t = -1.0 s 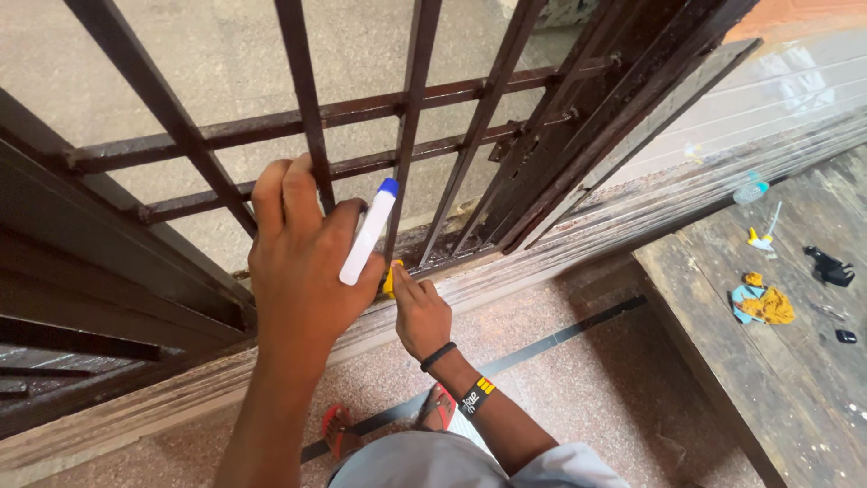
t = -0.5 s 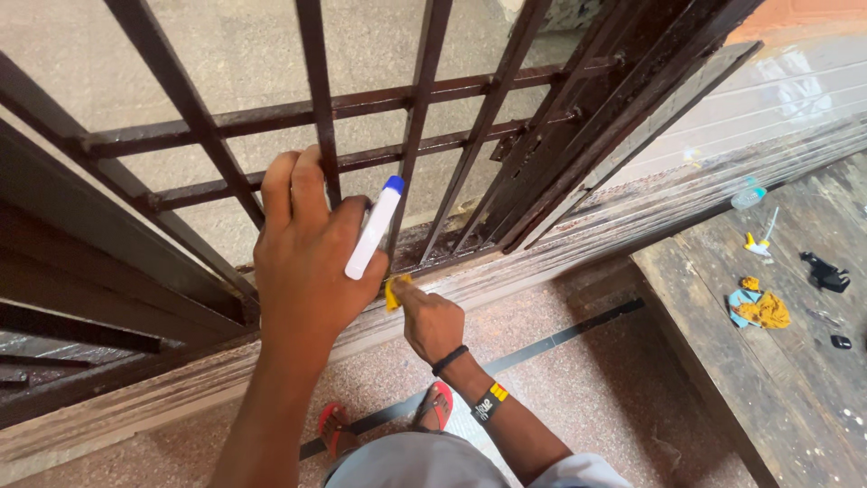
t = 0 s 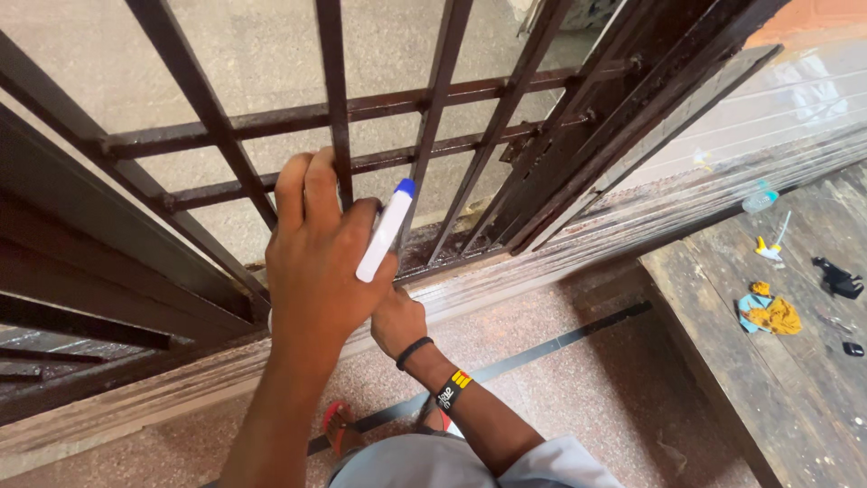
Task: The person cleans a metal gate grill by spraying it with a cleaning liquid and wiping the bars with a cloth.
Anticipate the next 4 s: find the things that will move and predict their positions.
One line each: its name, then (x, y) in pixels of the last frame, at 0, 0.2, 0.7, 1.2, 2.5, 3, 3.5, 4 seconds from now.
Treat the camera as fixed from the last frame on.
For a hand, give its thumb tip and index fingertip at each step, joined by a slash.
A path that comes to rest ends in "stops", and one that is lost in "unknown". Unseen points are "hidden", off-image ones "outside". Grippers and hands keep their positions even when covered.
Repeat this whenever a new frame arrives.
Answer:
small yellow cloth: (395, 285) (393, 283) (383, 252) (395, 291) (404, 266) (395, 271) (405, 230) (401, 259)
right hand: (377, 305)/(374, 289) (374, 317)/(377, 306) (373, 302)/(370, 290) (396, 296)/(397, 284) (405, 273)/(406, 258) (393, 278)/(397, 260) (399, 235)/(402, 217) (402, 263)/(395, 245)

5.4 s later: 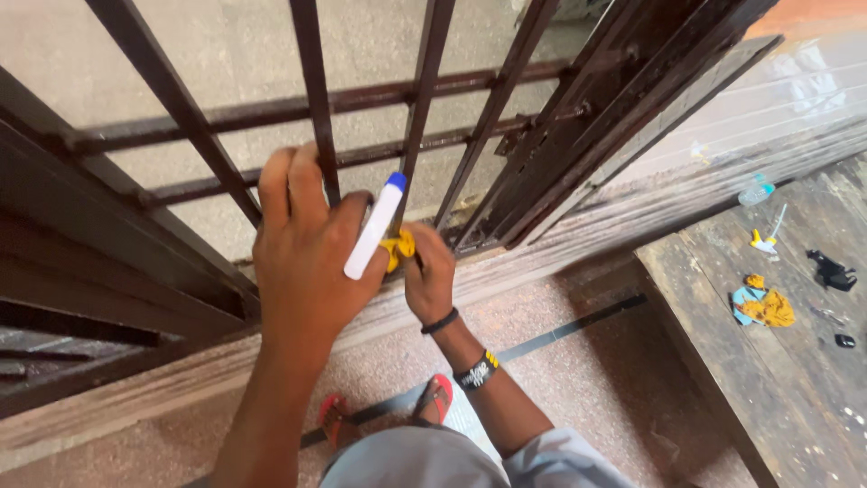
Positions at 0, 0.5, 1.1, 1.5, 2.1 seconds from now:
white spray bottle with blue nozzle: (375, 226) (373, 231) (374, 228) (374, 230) (361, 308)
left hand: (370, 242)/(359, 204) (373, 247)/(360, 206) (372, 244)/(362, 205) (373, 245)/(364, 203) (375, 298)/(366, 249)
right hand: (410, 253)/(404, 230) (401, 261)/(396, 240) (401, 250)/(392, 235) (394, 257)/(392, 244) (396, 245)/(389, 233)

